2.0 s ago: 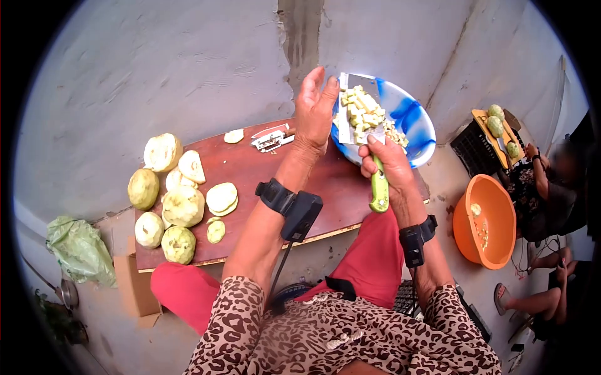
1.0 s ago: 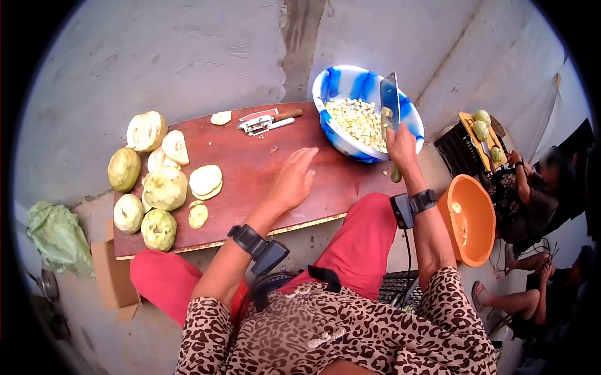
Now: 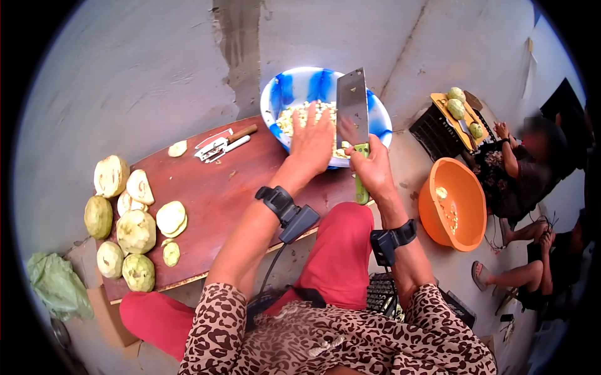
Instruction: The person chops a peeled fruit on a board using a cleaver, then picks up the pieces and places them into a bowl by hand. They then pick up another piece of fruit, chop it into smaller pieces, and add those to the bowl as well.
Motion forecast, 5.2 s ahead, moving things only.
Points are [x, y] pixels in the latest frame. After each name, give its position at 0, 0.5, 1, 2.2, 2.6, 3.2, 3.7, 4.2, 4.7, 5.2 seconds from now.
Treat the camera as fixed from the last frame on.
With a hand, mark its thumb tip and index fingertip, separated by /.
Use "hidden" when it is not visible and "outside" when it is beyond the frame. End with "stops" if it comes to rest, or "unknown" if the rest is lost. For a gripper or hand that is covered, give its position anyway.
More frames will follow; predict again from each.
cleaver with green handle: [353, 117] [364, 110] [273, 166] [230, 223] [226, 224] [228, 223] [232, 223] [235, 219] [227, 225] [230, 228]
round peeled fruit slices: [170, 217] [170, 217] [170, 217] [171, 214] [177, 214] [184, 215] [225, 235] stops
left hand: [315, 143]/[330, 118] [314, 148]/[321, 128] [265, 215]/[257, 214] [183, 234]/[177, 213] [175, 228]/[176, 204] [184, 229]/[179, 203] [236, 250]/[220, 229] [230, 252]/[218, 231] [231, 245]/[227, 231] [233, 244]/[229, 231]
right hand: [349, 149]/[356, 146] [351, 142]/[357, 133] [278, 202]/[278, 193] [252, 251]/[252, 243] [249, 253]/[250, 244] [251, 251]/[252, 244] [256, 250]/[257, 240] [258, 242]/[263, 236] [256, 248]/[259, 242] [260, 249]/[263, 243]

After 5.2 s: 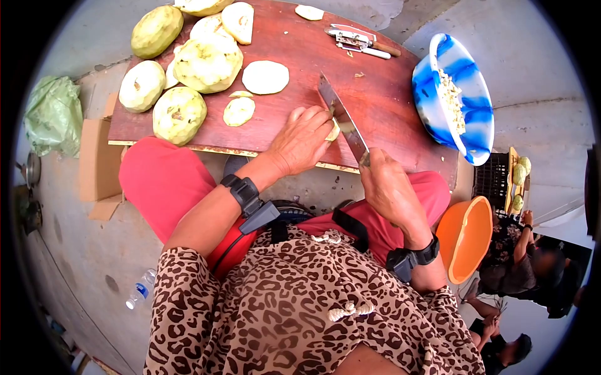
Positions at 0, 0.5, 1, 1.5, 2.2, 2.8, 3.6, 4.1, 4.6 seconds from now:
cleaver with green handle: [347, 127] [341, 112] [340, 125] [335, 111] [330, 115] [331, 123] [324, 113] [327, 128] [320, 113]
left hand: [327, 143]/[334, 127] [323, 143]/[333, 124] [324, 144]/[331, 126] [323, 145]/[330, 125] [322, 145]/[328, 127] [319, 146]/[322, 130] [315, 148]/[320, 130] [315, 148]/[316, 130] [312, 149]/[316, 132]
right hand: [365, 168]/[373, 165] [353, 158]/[362, 155] [359, 169]/[365, 166] [346, 155]/[355, 152] [342, 158]/[351, 156] [348, 167]/[359, 165] [339, 157]/[348, 152] [349, 171]/[358, 169] [337, 158]/[345, 153]

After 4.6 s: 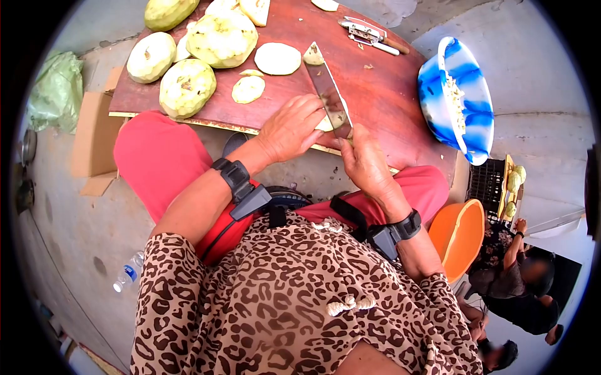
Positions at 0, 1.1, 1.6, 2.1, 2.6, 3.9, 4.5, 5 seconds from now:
cleaver with green handle: [331, 97] [325, 98] [330, 113] [320, 97] [327, 112] [319, 111] [327, 96] [379, 105]
left hand: [319, 133]/[325, 115] [313, 131]/[321, 114] [312, 130]/[316, 116] [310, 131]/[318, 114] [308, 128]/[312, 115] [304, 127]/[307, 113] [302, 127]/[308, 114] [333, 142]/[348, 106]
right hand: [343, 142]/[352, 138] [338, 143]/[346, 138] [348, 159]/[358, 155] [334, 141]/[341, 136] [345, 159]/[354, 152] [338, 156]/[345, 151] [342, 149]/[346, 139] [378, 142]/[377, 142]

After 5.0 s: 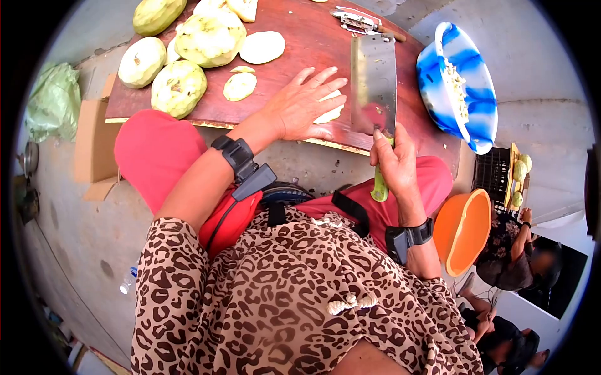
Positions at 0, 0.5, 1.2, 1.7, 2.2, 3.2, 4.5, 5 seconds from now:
cleaver with green handle: [374, 94] [377, 97] [363, 100] [342, 96] [349, 94] [348, 98] [352, 110] [344, 83]
left hand: [329, 135]/[343, 96] [337, 126]/[345, 98] [334, 118]/[328, 70] [334, 111]/[333, 82] [336, 123]/[335, 81] [332, 125]/[334, 89] [333, 122]/[337, 100] [334, 123]/[340, 99]
right hand: [375, 132]/[374, 132] [375, 133]/[375, 129] [366, 138]/[374, 137] [350, 145]/[356, 137] [356, 148]/[361, 138] [354, 143]/[358, 140] [361, 160]/[370, 155] [348, 129]/[357, 127]

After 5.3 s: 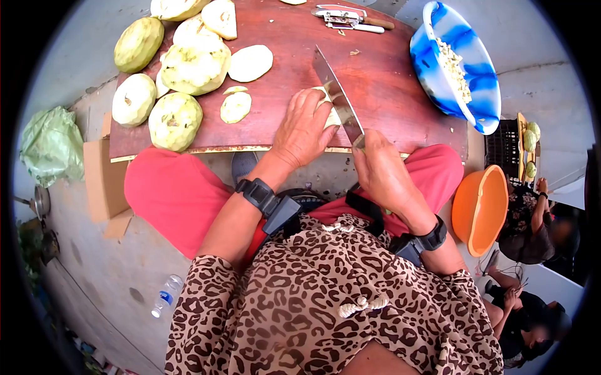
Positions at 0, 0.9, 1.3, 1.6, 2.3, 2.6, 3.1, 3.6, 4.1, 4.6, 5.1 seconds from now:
cleaver with green handle: [342, 103] [337, 95] [338, 108] [326, 93] [333, 107] [327, 101] [329, 92] [330, 108] [319, 99] [329, 102] [325, 108]
left hand: [332, 128]/[332, 104] [329, 129]/[325, 94] [328, 130]/[326, 100] [327, 129]/[327, 99] [325, 130]/[321, 102] [324, 130]/[322, 102] [321, 131]/[318, 99] [319, 130]/[312, 97] [321, 130]/[315, 96] [316, 132]/[310, 99] [316, 131]/[310, 102]
right hand: [357, 150]/[366, 147] [352, 142]/[361, 138] [356, 153]/[365, 150] [343, 138]/[351, 134] [353, 151]/[361, 149] [343, 147]/[349, 140] [343, 137]/[351, 133] [351, 153]/[357, 149] [337, 142]/[345, 138] [347, 149]/[355, 144] [345, 154]/[351, 148]

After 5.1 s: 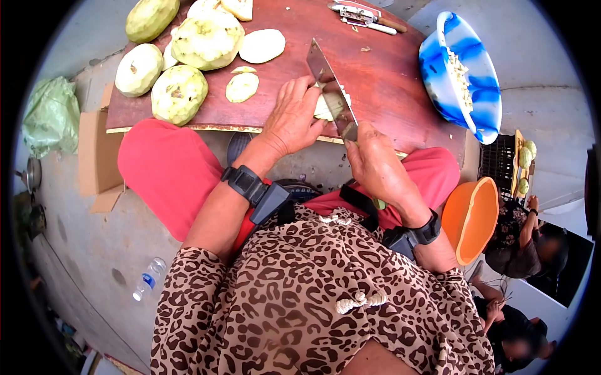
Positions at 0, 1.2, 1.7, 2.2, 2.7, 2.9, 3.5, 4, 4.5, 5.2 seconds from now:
cleaver with green handle: [335, 97] [325, 86] [322, 84] [330, 98] [329, 97] [327, 98] [332, 78] [354, 75] [336, 79] [362, 74]
round peeled fruit slices: [325, 103] [324, 102] [323, 98] [322, 100] [320, 100] [319, 101] [318, 104] [332, 117] [332, 124] [341, 120]
left hand: [322, 120]/[319, 90] [317, 120]/[316, 93] [316, 118]/[316, 93] [318, 114]/[315, 90] [312, 114]/[310, 91] [313, 114]/[310, 93] [311, 113]/[313, 93] [324, 79]/[321, 77] [291, 52]/[331, 51] [298, 42]/[322, 46]
right hand: [350, 144]/[356, 139] [339, 134]/[347, 129] [338, 129]/[344, 125] [347, 143]/[352, 137] [346, 146]/[354, 142] [346, 145]/[351, 143] [338, 121]/[343, 114] [373, 101]/[360, 107] [355, 107]/[346, 113] [376, 104]/[368, 107]

